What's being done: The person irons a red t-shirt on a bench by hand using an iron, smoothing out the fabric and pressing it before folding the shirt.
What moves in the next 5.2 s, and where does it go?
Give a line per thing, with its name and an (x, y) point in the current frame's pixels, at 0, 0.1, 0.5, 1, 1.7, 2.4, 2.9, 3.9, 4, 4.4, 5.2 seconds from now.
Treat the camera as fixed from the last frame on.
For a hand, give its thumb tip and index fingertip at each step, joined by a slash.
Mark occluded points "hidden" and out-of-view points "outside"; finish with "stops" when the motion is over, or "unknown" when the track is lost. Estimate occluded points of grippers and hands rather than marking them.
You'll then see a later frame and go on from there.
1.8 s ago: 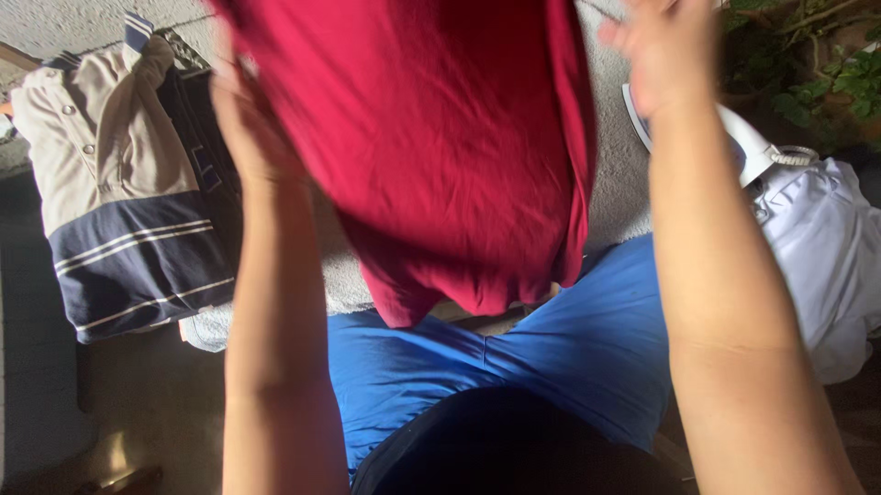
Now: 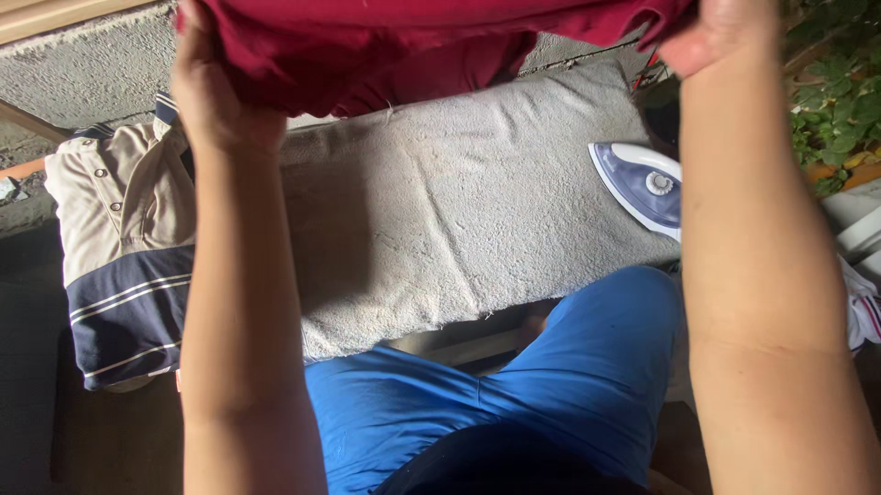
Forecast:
red t-shirt: (420, 41) (440, 56) (468, 220) (432, 47) (455, 208) (454, 201) (459, 193) (448, 200) stops
white and purple iron: (650, 187) (650, 187) (650, 187) (650, 187) (650, 187) (650, 187) (650, 187) (650, 187) (650, 187) (615, 129) (431, 68)
left hand: (184, 0)/outside (190, 76)/(230, 51) (354, 291)/(361, 272) outside (367, 309)/(349, 300) (372, 272)/(367, 246) (468, 247)/(461, 221) (472, 249)/(462, 222) (472, 249)/(462, 222) (476, 248)/(465, 222) (463, 249)/(454, 229)

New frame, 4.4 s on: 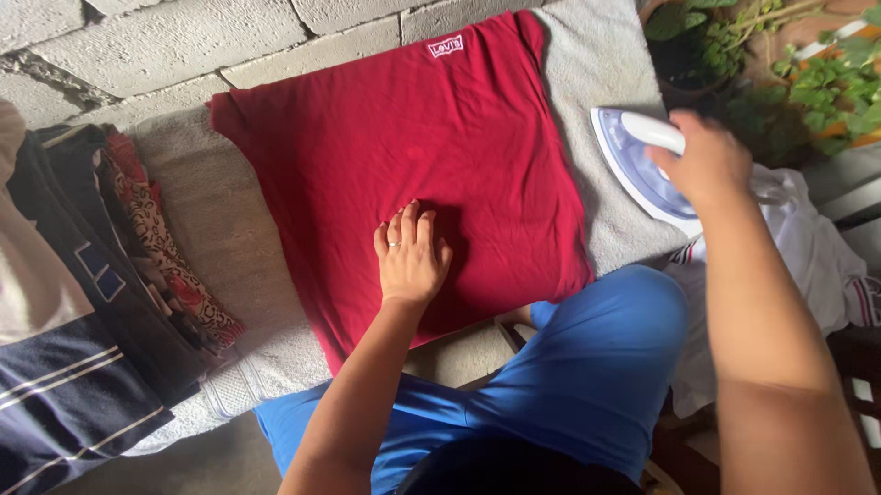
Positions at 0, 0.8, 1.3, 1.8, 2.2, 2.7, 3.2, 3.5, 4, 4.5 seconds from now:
white and purple iron: (654, 165) (447, 159) (464, 119) (544, 261) (518, 171) (356, 172) (381, 184) (506, 243) (501, 274) (331, 237)
left hand: (442, 244)/(427, 211) (427, 249)/(414, 228) (424, 248)/(411, 227) (425, 248)/(411, 227) (425, 250)/(414, 230) (422, 248)/(413, 232) (420, 247)/(412, 233) (421, 247)/(412, 233) (312, 298)/(263, 291) (289, 311)/(281, 320)
right hand: (651, 154)/(676, 119) (435, 164)/(454, 134) (457, 119)/(470, 88) (542, 301)/(530, 261) (505, 177)/(524, 143) (357, 189)/(366, 151) (378, 196)/(390, 158) (506, 259)/(508, 219) (503, 286)/(504, 244) (333, 217)/(340, 186)

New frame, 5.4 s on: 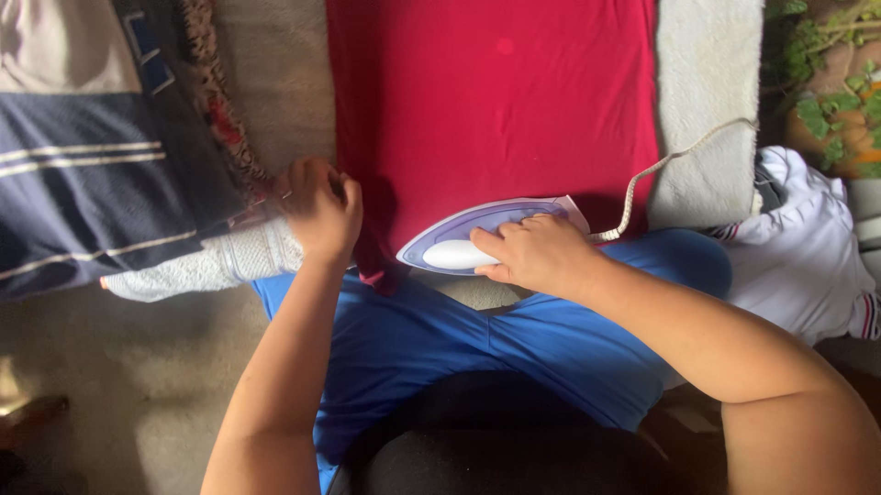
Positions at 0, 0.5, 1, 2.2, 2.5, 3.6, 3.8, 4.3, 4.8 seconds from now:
red t-shirt: (496, 103) (496, 103) (496, 103) (496, 103) (496, 103) (496, 103) (529, 198) (527, 219) (522, 216)
white and purple iron: (489, 237) (619, 130) (643, 57) (723, 97) (691, 42) (802, 248) stops
left hand: (344, 179)/(333, 175) (388, 186)/(369, 144) (388, 187)/(367, 146) (388, 181)/(369, 143) (388, 181)/(369, 143) (377, 196)/(348, 154) (353, 227)/(319, 206) (366, 268)/(355, 254) (392, 308)/(387, 301)
right hand: (478, 273)/(482, 238) (576, 133)/(603, 117) (600, 42)/(621, 34) (608, 102)/(631, 88) (598, 66)/(629, 56) (640, 196)/(654, 181) (641, 210)/(666, 193) (629, 212)/(660, 193) (643, 208)/(653, 209)

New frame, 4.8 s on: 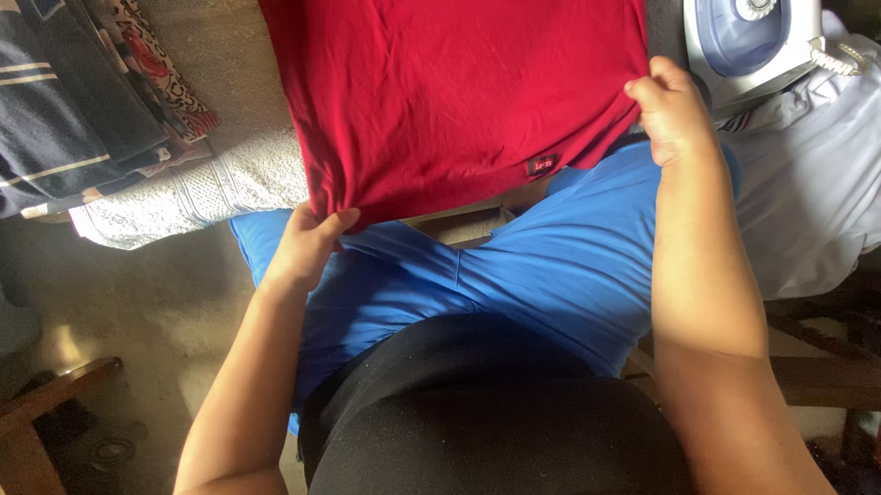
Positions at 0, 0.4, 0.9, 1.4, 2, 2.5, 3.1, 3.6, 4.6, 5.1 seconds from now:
red t-shirt: (461, 83) (442, 93) outside outside outside outside stops
white and purple iron: (750, 30) (750, 30) (750, 30) (750, 30) outside outside outside outside outside outside
left hand: (358, 213)/(356, 210) (347, 234)/(343, 210) outside outside (310, 107)/(251, 74) (290, 104)/(269, 82) (297, 104)/(276, 88) (298, 108)/(279, 94) (297, 110)/(279, 95) (292, 111)/(272, 94)
right hand: (631, 84)/(645, 85) (575, 164)/(595, 70) unknown

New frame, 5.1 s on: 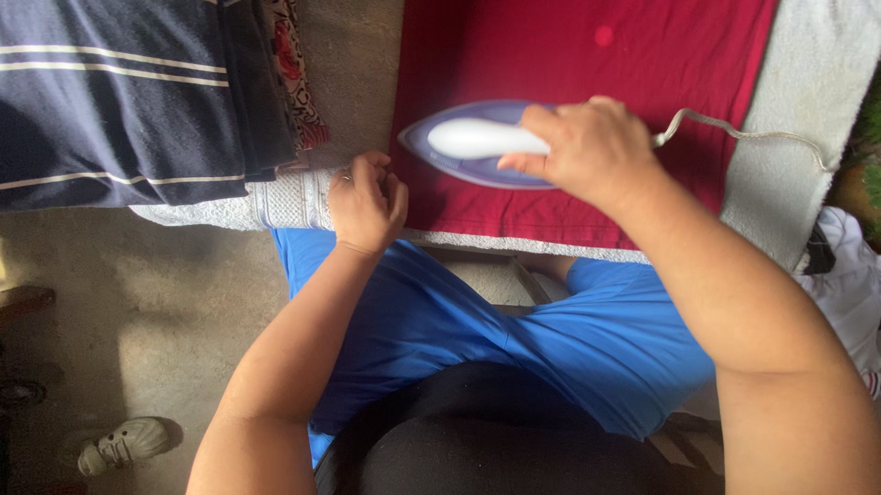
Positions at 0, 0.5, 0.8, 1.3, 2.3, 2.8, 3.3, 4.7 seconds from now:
white and purple iron: (509, 142) (523, 225) (577, 158) (629, 71) (676, 195) (688, 149) (703, 97) (880, 232)
left hand: (392, 177)/(382, 159) (393, 178)/(383, 161) (423, 181)/(418, 150) (432, 175)/(424, 145) (544, 204)/(535, 137) (543, 209)/(536, 141) (541, 200)/(530, 132) (543, 187)/(537, 142)
right hand: (504, 166)/(540, 129) (521, 261)/(542, 225) (582, 179)/(625, 151) (631, 73)/(667, 50) (652, 196)/(697, 196) unknown

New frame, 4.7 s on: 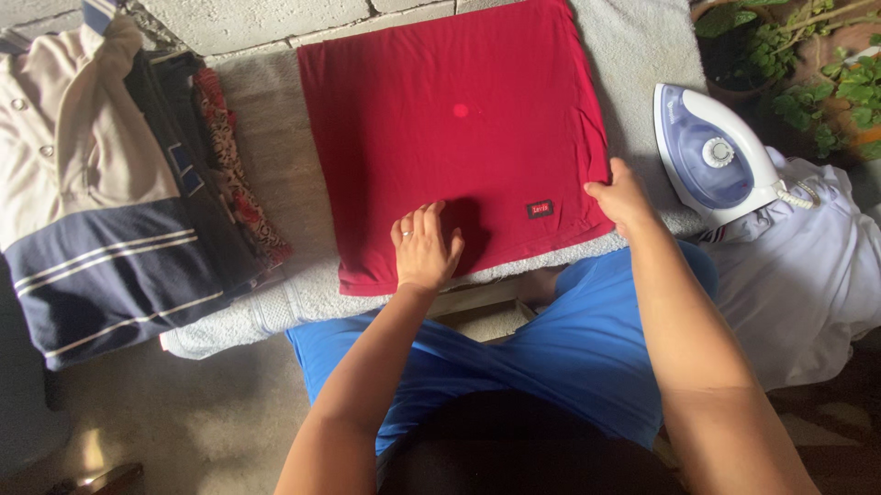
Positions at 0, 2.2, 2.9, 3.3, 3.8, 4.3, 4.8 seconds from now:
red t-shirt: (454, 144) outside (471, 182) (468, 174) (452, 192) (458, 189) (432, 185)
white and purple iron: (713, 154) (713, 154) (713, 154) (713, 154) (713, 154) (713, 154) (692, 135)
left hand: (459, 231)/(438, 201) outside (400, 280)/(373, 268) (380, 192)/(333, 175) (300, 216)/(282, 217) (450, 193)/(438, 161) (501, 170)/(475, 130)
right hand: (585, 181)/(597, 161) outside (575, 250)/(577, 247) (577, 193)/(587, 190) (563, 211)/(567, 199) (560, 171)/(568, 147) (701, 131)/(721, 91)

